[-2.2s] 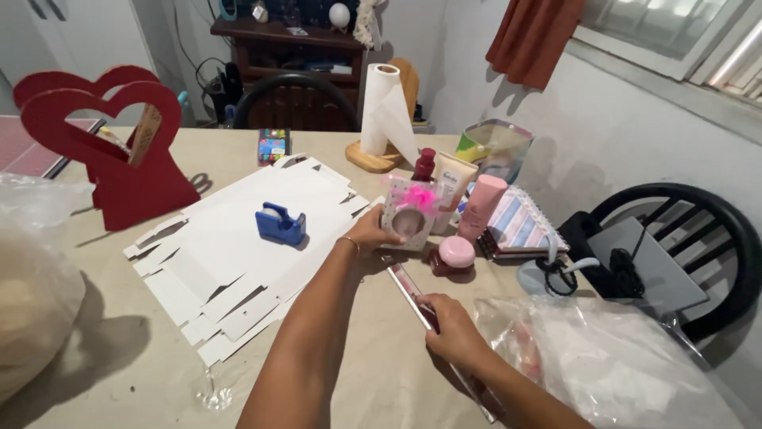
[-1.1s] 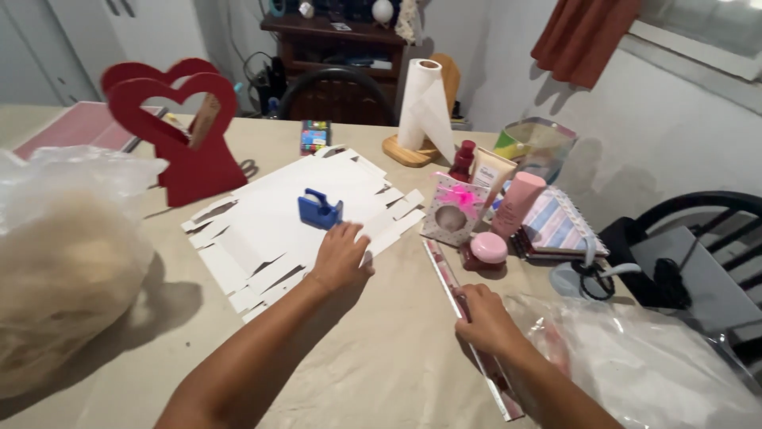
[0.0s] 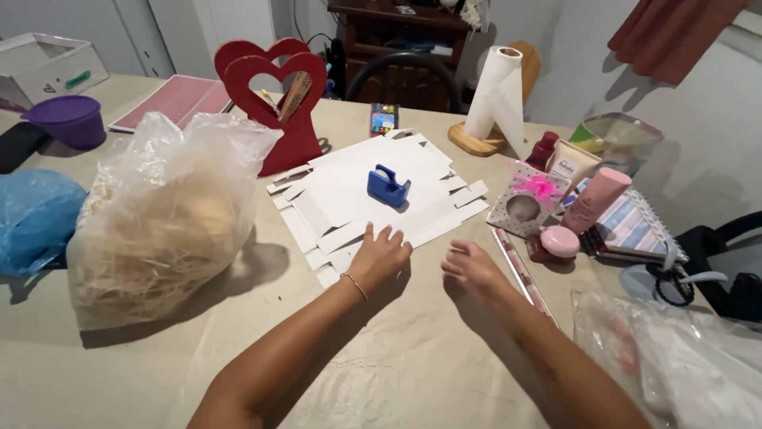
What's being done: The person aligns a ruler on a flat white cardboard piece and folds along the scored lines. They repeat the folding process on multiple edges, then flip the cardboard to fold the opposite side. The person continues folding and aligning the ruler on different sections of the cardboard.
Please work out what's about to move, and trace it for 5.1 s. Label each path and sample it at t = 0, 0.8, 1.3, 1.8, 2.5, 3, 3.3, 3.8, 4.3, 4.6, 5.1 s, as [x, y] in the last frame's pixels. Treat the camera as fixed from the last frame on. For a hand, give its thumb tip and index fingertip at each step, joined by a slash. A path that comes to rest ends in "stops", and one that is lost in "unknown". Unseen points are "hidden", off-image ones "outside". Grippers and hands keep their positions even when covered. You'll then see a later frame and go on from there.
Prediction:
pink patterned metal ruler: [529, 286] [529, 286] [529, 286] [529, 286] [542, 326] [540, 327] [573, 304] [570, 333] [517, 289] [528, 284] [534, 309]
blue tape dispenser: [387, 187] [387, 187] [384, 184] [507, 245] [505, 251] stops
large white die-cut cardboard sheet: [375, 197] [360, 186] [360, 182] [373, 185] [372, 184] [370, 179] [372, 178] [376, 174] [373, 163] [377, 164] [375, 256]
left hand: [407, 266]/[407, 250] [377, 247]/[362, 219] [369, 241]/[362, 220] [349, 235]/[359, 215] [366, 247]/[369, 222] [361, 237]/[366, 213] [355, 233]/[359, 225] [357, 203]/[359, 208] [346, 184]/[353, 174] [348, 186]/[353, 176] [313, 300]/[323, 284]
right hand: [446, 253]/[454, 243] [415, 200]/[445, 188] [387, 193]/[410, 170] [507, 256]/[538, 229] [524, 306]/[543, 265] [532, 308]/[548, 273] [561, 280]/[553, 272] [580, 325]/[568, 309] [516, 283]/[520, 273] [520, 273]/[532, 267] [519, 260]/[526, 258]

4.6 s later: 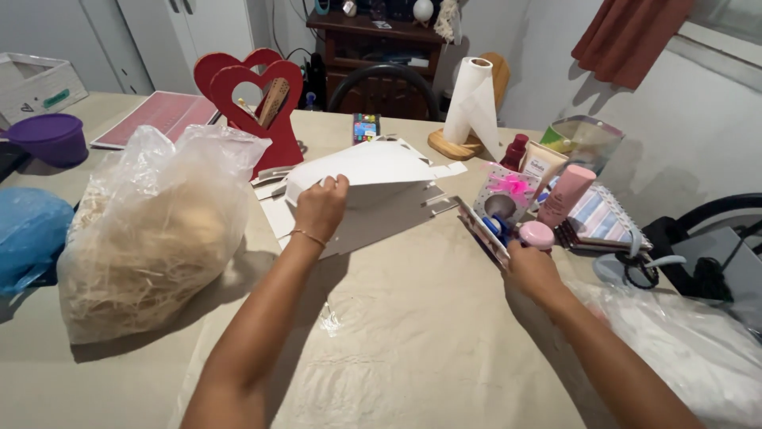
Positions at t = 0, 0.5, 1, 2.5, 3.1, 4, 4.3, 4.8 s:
pink patterned metal ruler: [506, 256] [511, 271] [484, 256] [618, 200] [593, 156] [482, 375] [524, 328] [405, 247]
large white die-cut cardboard sheet: [363, 167] [366, 253] [374, 262] [498, 148] [481, 165] [404, 318] stops
small white cardboard lid piece: hidden hidden hidden [377, 228] [329, 191] [348, 183] stops
left hand: [336, 189]/[340, 180] [309, 298]/[318, 282] [341, 315]/[362, 286] [378, 252]/[370, 230] [341, 213]/[336, 188] [433, 307]/[407, 261] [438, 306]/[413, 261] [432, 304]/[419, 287]
right hand: [503, 264]/[513, 258] [501, 251]/[507, 249] [479, 224]/[491, 243] [577, 192]/[571, 154] [556, 198]/[544, 157] [450, 384]/[433, 389] [542, 297]/[497, 318] [426, 243]/[431, 241]

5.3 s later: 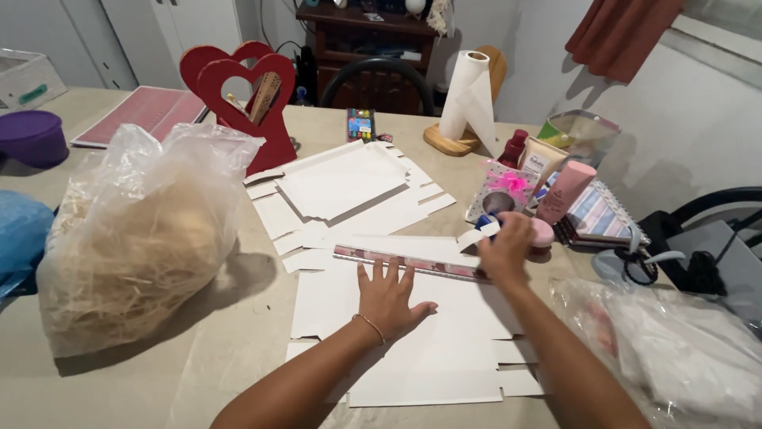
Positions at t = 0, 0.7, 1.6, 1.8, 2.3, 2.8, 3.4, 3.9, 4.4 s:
pink patterned metal ruler: [408, 263] [402, 261] [374, 258] [373, 258] [402, 230] [396, 253] [393, 245] [395, 247] [402, 249]
blue tape dispenser: [489, 225] [534, 206] [430, 206] stops
left hand: [435, 308]/[409, 269] [430, 300]/[390, 268] [433, 299]/[395, 257] [432, 298]/[396, 259] [440, 307]/[411, 247] [428, 293]/[397, 252] [424, 290]/[395, 249] [379, 251]/[377, 247] [378, 255]/[375, 242]
right hand: [487, 238]/[499, 215] [539, 227]/[564, 201] [436, 259]/[439, 248] [438, 267]/[440, 255] [464, 247]/[468, 234] [455, 255]/[455, 247] [424, 251]/[425, 233] [425, 252]/[424, 237] [425, 254]/[424, 240]

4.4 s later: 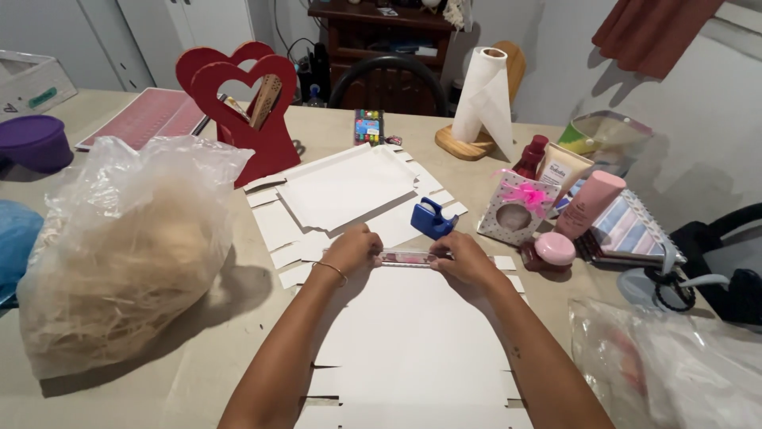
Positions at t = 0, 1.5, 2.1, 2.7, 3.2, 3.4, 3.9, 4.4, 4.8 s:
left hand: [382, 264]/[379, 250] [403, 254]/[399, 249] [404, 254]/[400, 252] [407, 254]/[401, 251] [406, 258]/[403, 249] [408, 259]/[403, 249] [404, 256]/[392, 252] [390, 248]/[381, 246] [387, 244]/[377, 243]
right hand: [431, 265]/[430, 249] [413, 248]/[415, 247] [412, 241]/[422, 243] [411, 237]/[419, 243] [410, 239]/[418, 245] [412, 240]/[419, 245] [416, 236]/[423, 245] [438, 232]/[445, 243] [449, 229]/[454, 244]

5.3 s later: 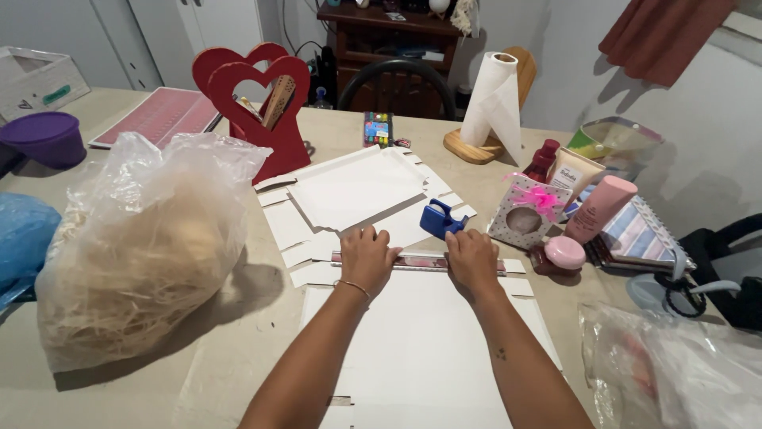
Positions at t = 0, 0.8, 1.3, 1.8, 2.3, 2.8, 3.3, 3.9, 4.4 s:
pink patterned metal ruler: [419, 262] [417, 276] stops
left hand: [399, 249]/[384, 247] [398, 283]/[396, 266] [390, 287]/[388, 272] [362, 272]/[359, 239] [363, 276]/[362, 246] [377, 278]/[377, 246] [379, 281]/[379, 246] [381, 274]/[376, 245] [378, 273]/[377, 246]
right hand: [447, 233]/[456, 245] [440, 251]/[442, 250] [446, 263]/[442, 245] [442, 262]/[442, 246] [443, 271]/[443, 249] [448, 289]/[440, 246] [447, 281]/[440, 246] [445, 283]/[443, 252] [446, 284]/[447, 251]

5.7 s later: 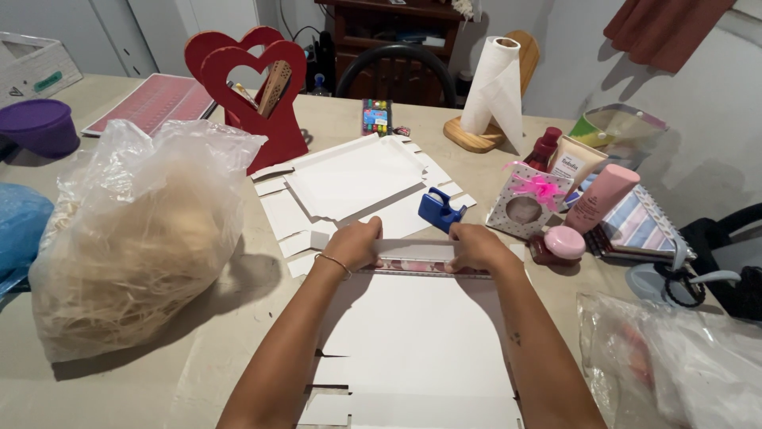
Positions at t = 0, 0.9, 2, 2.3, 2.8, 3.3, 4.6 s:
left hand: [380, 265]/[375, 239] [381, 265]/[390, 241] [386, 267]/[393, 254] [388, 274]/[392, 254] [389, 274]/[392, 256] [390, 274]/[392, 256] [367, 272]/[370, 238]
right hand: [450, 273]/[451, 243] [444, 265]/[436, 243] [432, 273]/[430, 259] [432, 272]/[428, 260] [434, 265]/[430, 257] [432, 267]/[430, 261] [471, 267]/[466, 246]

